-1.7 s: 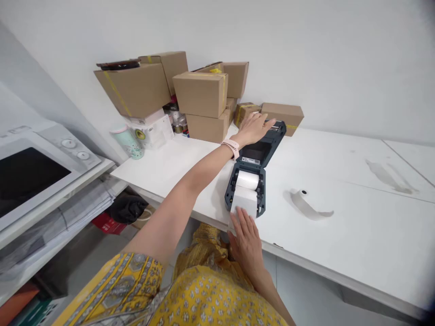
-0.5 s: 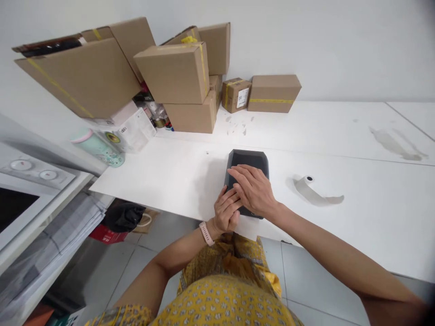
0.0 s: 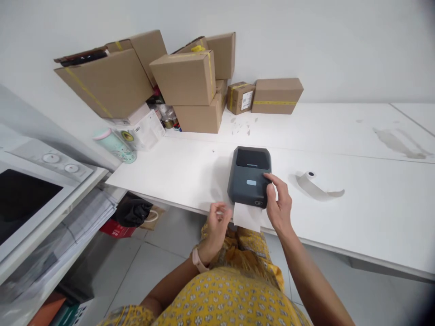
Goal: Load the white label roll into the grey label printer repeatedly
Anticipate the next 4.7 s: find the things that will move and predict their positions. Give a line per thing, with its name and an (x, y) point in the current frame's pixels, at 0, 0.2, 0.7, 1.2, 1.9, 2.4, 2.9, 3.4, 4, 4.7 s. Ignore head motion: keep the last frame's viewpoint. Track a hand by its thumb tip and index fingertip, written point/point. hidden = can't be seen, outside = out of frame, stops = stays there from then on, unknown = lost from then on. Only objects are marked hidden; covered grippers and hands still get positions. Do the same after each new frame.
grey label printer: (249, 177) (249, 178) (249, 175) (250, 176) (252, 176) (253, 170) (252, 157) stops
large white label roll: (247, 216) (248, 218) (247, 218) (248, 217) (248, 217) (248, 217) (248, 217) (243, 171) (294, 168) (280, 165)
left hand: (230, 208)/(228, 205) (249, 218)/(245, 223) (236, 210)/(233, 207) (233, 194)/(228, 179) (234, 193)/(229, 179) (229, 165)/(226, 154) (235, 174)/(232, 168) (234, 174)/(234, 172) stops
right hand: (271, 183)/(266, 173) (269, 190)/(264, 178) (255, 190)/(251, 183) (265, 202)/(270, 183) (270, 203)/(277, 186) (272, 156)/(285, 131) (251, 148)/(250, 135) (245, 178)/(239, 155) (289, 175)/(289, 158) (310, 180)/(304, 179)

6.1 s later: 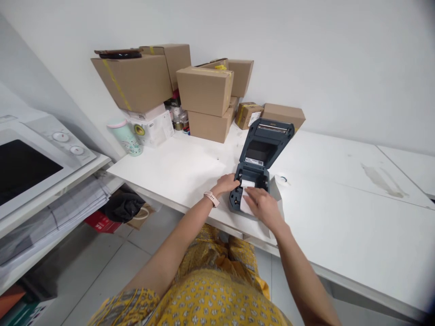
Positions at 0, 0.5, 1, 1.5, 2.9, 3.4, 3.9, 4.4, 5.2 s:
grey label printer: (256, 169) (256, 169) (255, 169) (256, 169) (253, 184) (254, 186) (254, 186) (253, 183) (258, 177)
small white label roll: (248, 187) (249, 186) (250, 187) (250, 186) (248, 215) (248, 215) (251, 218) (248, 214) (248, 214)
left hand: (237, 182)/(237, 182) (240, 182)/(237, 181) (241, 183)/(237, 181) (249, 199)/(236, 180) (245, 194)/(230, 180) (235, 204)/(231, 203) (250, 212)/(249, 222) (227, 204)/(231, 209) (241, 168)/(240, 157)
right hand: (246, 195)/(243, 189) (244, 205)/(242, 196) (245, 208)/(242, 199) (272, 191)/(271, 180) (271, 209)/(260, 198) (276, 208)/(264, 197) (270, 208)/(263, 195) (257, 194)/(254, 196) (285, 164)/(297, 149)

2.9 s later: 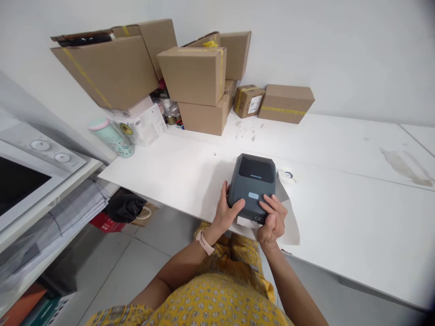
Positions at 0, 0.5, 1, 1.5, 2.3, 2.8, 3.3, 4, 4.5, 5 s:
grey label printer: (252, 187) (253, 190) (252, 190) (252, 186) (257, 179) (257, 167) (257, 165) (256, 168) stops
large white label roll: (286, 177) (286, 177) (286, 177) (286, 177) (286, 177) (286, 177) (286, 177) (286, 177) (288, 180) (283, 168)
small white label roll: (246, 223) (246, 223) (250, 227) (246, 222) (246, 222) (248, 188) (249, 185) (301, 206) stops
left hand: (243, 199)/(227, 181) (232, 211)/(228, 208) (249, 220)/(248, 229) (222, 212)/(227, 217) (237, 170)/(235, 155) (240, 186)/(236, 165) (234, 185)/(233, 162) (235, 184)/(237, 163) (234, 185)/(233, 162) (234, 185)/(233, 162)
right hand: (273, 216)/(260, 203) (279, 217)/(264, 202) (272, 216)/(263, 200) (256, 200)/(253, 201) (289, 164)/(305, 144) (253, 181)/(248, 179) (246, 184)/(246, 177) (293, 209)/(302, 196) (283, 188)/(286, 173) (279, 165)/(279, 159)

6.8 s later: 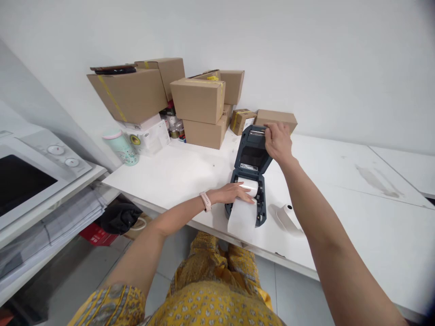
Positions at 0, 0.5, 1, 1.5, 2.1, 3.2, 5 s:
grey label printer: (249, 176) (250, 175) (248, 177) (246, 185) (247, 184) (247, 192) (248, 195)
large white label roll: (248, 187) (247, 188) (246, 189) (246, 189) (246, 188) (236, 228) hidden
left hand: (240, 197)/(255, 204) (243, 216)/(258, 208) (266, 237)/(261, 210) (260, 249)/(260, 219) (263, 237)/(253, 216) (240, 239)/(246, 229) unknown
right hand: (268, 129)/(263, 126) (267, 130)/(263, 127) (268, 131)/(263, 128) (262, 184)/(260, 163) (264, 178)/(260, 159) (255, 216)/(247, 209) (266, 213)/(256, 199)

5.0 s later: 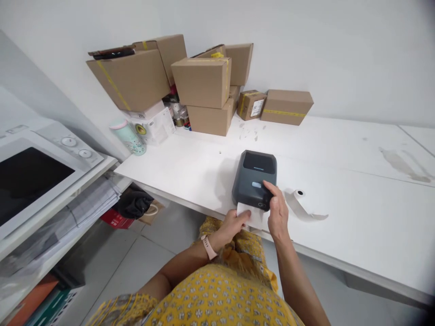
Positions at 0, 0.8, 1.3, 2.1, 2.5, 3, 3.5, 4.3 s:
grey label printer: (256, 179) (256, 175) (256, 177) (258, 166) (259, 160) stops
large white label roll: hidden (250, 216) (250, 216) (250, 216) (250, 216) (250, 172) (298, 159) (283, 171)
right hand: (275, 197)/(264, 184) (255, 188)/(254, 186) (267, 203)/(279, 186) (287, 144)/(312, 119) (267, 142)/(271, 128) (248, 180)/(245, 162) (291, 166)/(291, 147) (298, 195)/(291, 186)

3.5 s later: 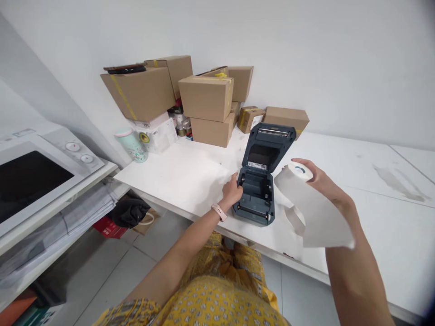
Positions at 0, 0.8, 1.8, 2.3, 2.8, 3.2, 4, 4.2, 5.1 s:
large white label roll: (298, 175) (284, 186) stops
small white label roll: (294, 217) (299, 209) (264, 190) (253, 188) stops
right hand: (291, 181)/(290, 162) (298, 211)/(291, 201) (272, 195)/(266, 191) (261, 194)/(256, 191) (261, 198)/(250, 201) (250, 212)/(244, 205) (251, 217)/(243, 207) (251, 217)/(243, 207) (250, 222)/(244, 207)

